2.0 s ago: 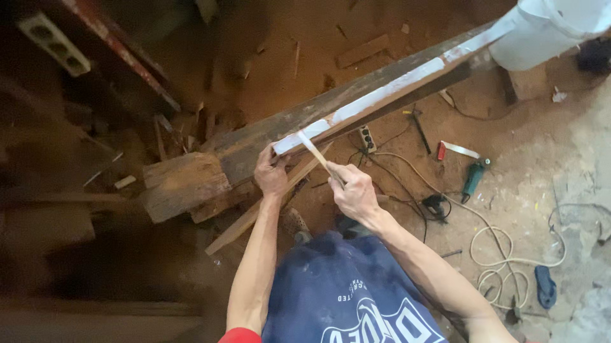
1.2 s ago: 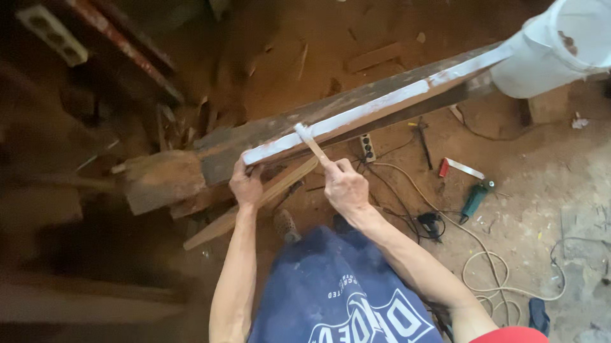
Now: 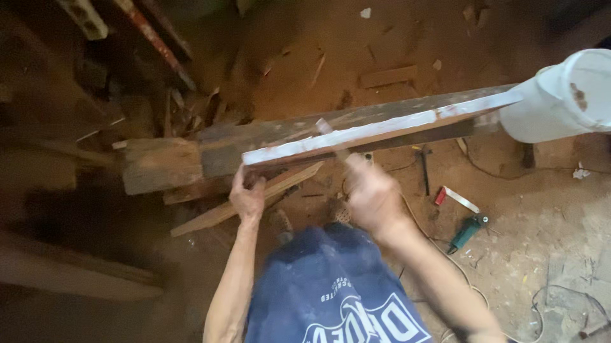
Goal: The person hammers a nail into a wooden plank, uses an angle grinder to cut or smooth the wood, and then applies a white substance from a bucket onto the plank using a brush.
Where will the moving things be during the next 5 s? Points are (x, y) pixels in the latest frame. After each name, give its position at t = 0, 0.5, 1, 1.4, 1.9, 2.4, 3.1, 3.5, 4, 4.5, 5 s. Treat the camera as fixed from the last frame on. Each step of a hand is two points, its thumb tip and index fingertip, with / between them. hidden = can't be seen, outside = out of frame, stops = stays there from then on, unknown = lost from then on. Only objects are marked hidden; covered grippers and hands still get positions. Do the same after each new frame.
wooden spreading stick: (337, 146) (308, 130) (273, 168) (253, 178) (424, 125) (442, 130) (386, 110) (407, 125) (323, 164) (427, 124) (439, 127)
brown plank with dark-stained ends: (382, 132) (377, 124) (376, 128) (387, 125) (350, 130) (345, 129) (348, 129) (348, 129) (375, 130) (347, 130) (347, 130)
left hand: (262, 179)/(244, 164) (259, 179)/(240, 155) (267, 181)/(249, 156) (278, 183)/(255, 162) (329, 177)/(325, 168) (337, 146)/(333, 114) (320, 168)/(311, 157) (243, 183)/(212, 180) (268, 169)/(238, 152) (336, 169)/(332, 159) (363, 162)/(363, 153)
right hand: (356, 174)/(351, 159) (326, 128)/(321, 120) (285, 188)/(279, 174) (270, 204)/(259, 182) (420, 149)/(425, 135) (454, 150)/(453, 138) (411, 111)/(406, 106) (413, 153)/(414, 137) (343, 185)/(337, 166) (429, 147)/(432, 134) (443, 149)/(442, 133)

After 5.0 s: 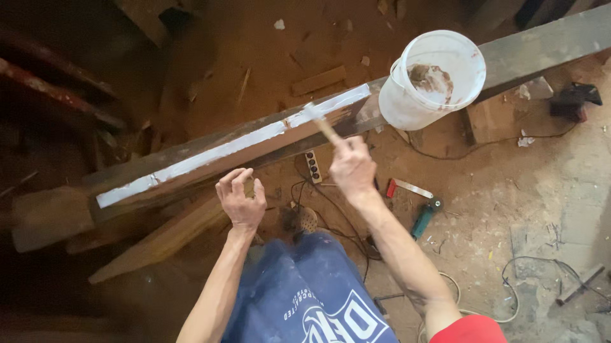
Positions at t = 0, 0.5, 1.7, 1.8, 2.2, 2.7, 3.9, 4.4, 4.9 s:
wooden spreading stick: (327, 130) (336, 121) (346, 126) (323, 142) (257, 151) (125, 214) (146, 195) (416, 80) (340, 216)
white plastic bucket: (432, 80) (432, 80) (432, 80) (432, 80) (432, 80) (432, 80) (432, 80) (432, 80) (389, 113)
brown plank with dark-stained ends: (243, 150) (243, 150) (243, 150) (243, 150) (243, 150) (244, 139) (256, 133) (235, 136) (235, 136)
left hand: (256, 180)/(249, 172) (277, 173)/(271, 164) (272, 192)/(266, 183) (263, 194)/(256, 187) (182, 219)/(165, 217) (160, 199)/(120, 183) (169, 198)/(143, 186) (244, 209)/(237, 206) (346, 191)/(339, 184)
right hand: (336, 150)/(331, 134) (336, 146)/(338, 129) (348, 150)/(347, 131) (330, 160)/(329, 146) (262, 177)/(264, 159) (138, 238)/(125, 216) (157, 232)/(152, 225) (413, 83)/(405, 87) (433, 142)/(443, 133)

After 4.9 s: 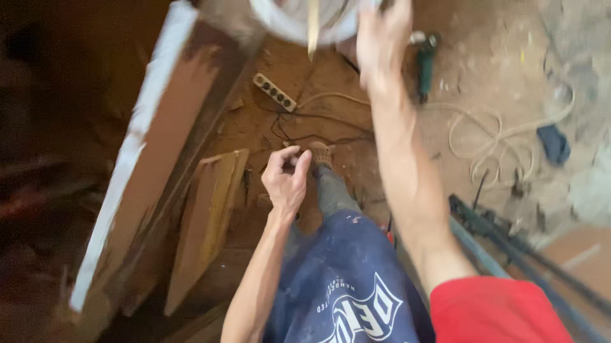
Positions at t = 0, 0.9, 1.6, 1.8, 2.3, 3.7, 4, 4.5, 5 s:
white plastic bucket: (313, 11) (371, 81) (320, 135) stops
brown plank with dark-stained ends: (151, 157) (151, 157) (155, 179) (179, 192) (63, 257) (162, 188) (219, 178) hidden hidden
left hand: (306, 156)/(296, 151) (338, 144)/(331, 148) (169, 196)/(183, 178) (160, 221)/(168, 190) (82, 293)/(103, 264) (208, 222)/(212, 217) (228, 223)/(213, 223) (345, 206)/(336, 206) (350, 209)/(341, 212)
right hand: (381, 33)/(391, 9) (357, 86)/(359, 84) (223, 95)/(220, 84) (268, 129)/(266, 121) (253, 188)/(243, 183) (257, 211)/(255, 207) (295, 214)/(287, 214) (341, 207)/(337, 211) (363, 229)/(359, 231)

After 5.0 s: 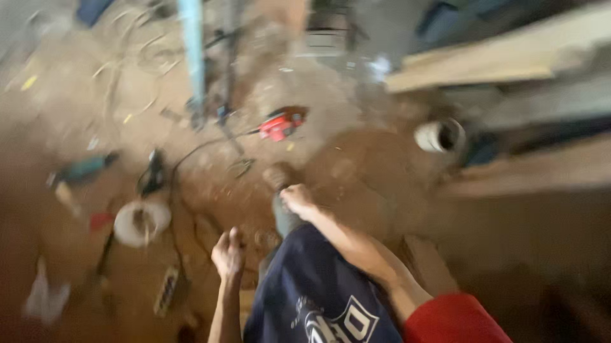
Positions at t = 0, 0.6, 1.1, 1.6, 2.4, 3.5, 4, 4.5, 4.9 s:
wooden spreading stick: (146, 232) (146, 232) (146, 232) (103, 192) (118, 183) outside outside outside outside
white plastic bucket: (141, 223) (141, 223) (141, 223) (141, 223) (88, 186) (138, 212) stops
left hand: (237, 229)/(244, 234) (228, 251)/(239, 257) (207, 227)/(210, 235) (196, 192)/(198, 194) (183, 171)/(170, 181) outside outside outside outside
right hand: (284, 191)/(285, 198) (269, 195)/(270, 198) (182, 181)/(184, 181) (156, 170)/(158, 163) (175, 160)/(174, 158) outside outside outside outside

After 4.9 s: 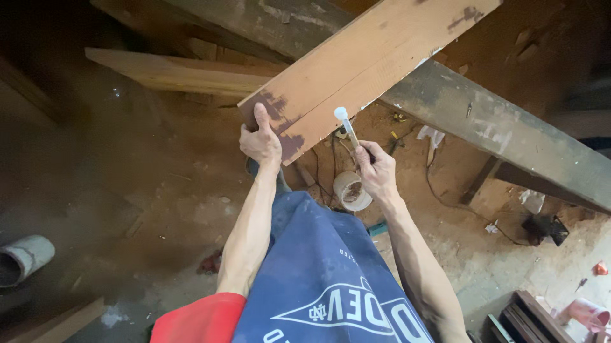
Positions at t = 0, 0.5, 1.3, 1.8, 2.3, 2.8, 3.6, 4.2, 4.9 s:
wooden spreading stick: (354, 140) (353, 137) (344, 134) (336, 130) (323, 140) (328, 135) (340, 121) (321, 144) (359, 129)
brown plank with dark-stained ends: (368, 63) (379, 57) (386, 53) (393, 55) (394, 55) (393, 57) (397, 59) (406, 72) (399, 68)
left hand: (260, 106)/(262, 122) (260, 113)/(265, 123) (274, 122)/(284, 140) (279, 125)/(283, 137) (282, 126)/(287, 143) (283, 126)/(287, 148) (284, 132)/(290, 143) (286, 127)/(286, 155) (281, 128)/(291, 140)
right hand: (359, 149)/(356, 146) (359, 148)/(355, 145) (350, 144)/(349, 136) (347, 145)/(343, 135) (335, 154)/(329, 145) (342, 152)/(338, 143) (356, 139)/(346, 128) (336, 154)/(326, 148) (371, 138)/(363, 131)

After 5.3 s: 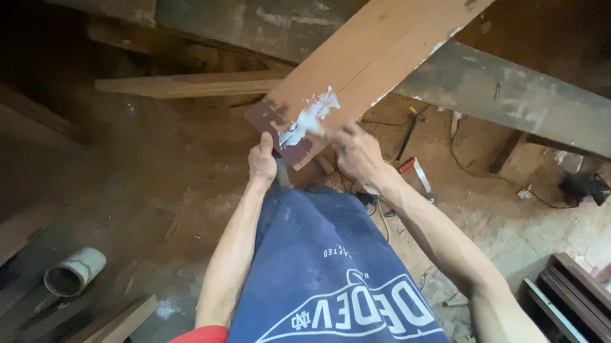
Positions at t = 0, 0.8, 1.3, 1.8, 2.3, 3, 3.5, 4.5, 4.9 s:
wooden spreading stick: (326, 134) (367, 113) (317, 138) (314, 146) (307, 159) (363, 106) (349, 119) (388, 96) (396, 82)
brown plank with dark-stained ends: (368, 59) (373, 64) (373, 54) (387, 49) (395, 50) (387, 48) (389, 51) (382, 59) (383, 60)
left hand: (268, 136)/(278, 153) (266, 136)/(273, 155) (264, 130)/(275, 144) (261, 115)/(283, 127) (266, 116)/(276, 115) (263, 120)/(280, 120) (267, 121)/(282, 135) (261, 122)/(273, 130) (264, 123)/(279, 128)
right hand: (337, 148)/(332, 140) (372, 122)/(370, 111) (327, 151)/(322, 139) (329, 161)/(319, 149) (326, 170)/(312, 161) (366, 124)/(361, 113) (355, 136)/(350, 125) (388, 114)/(383, 99) (398, 97)/(396, 87)

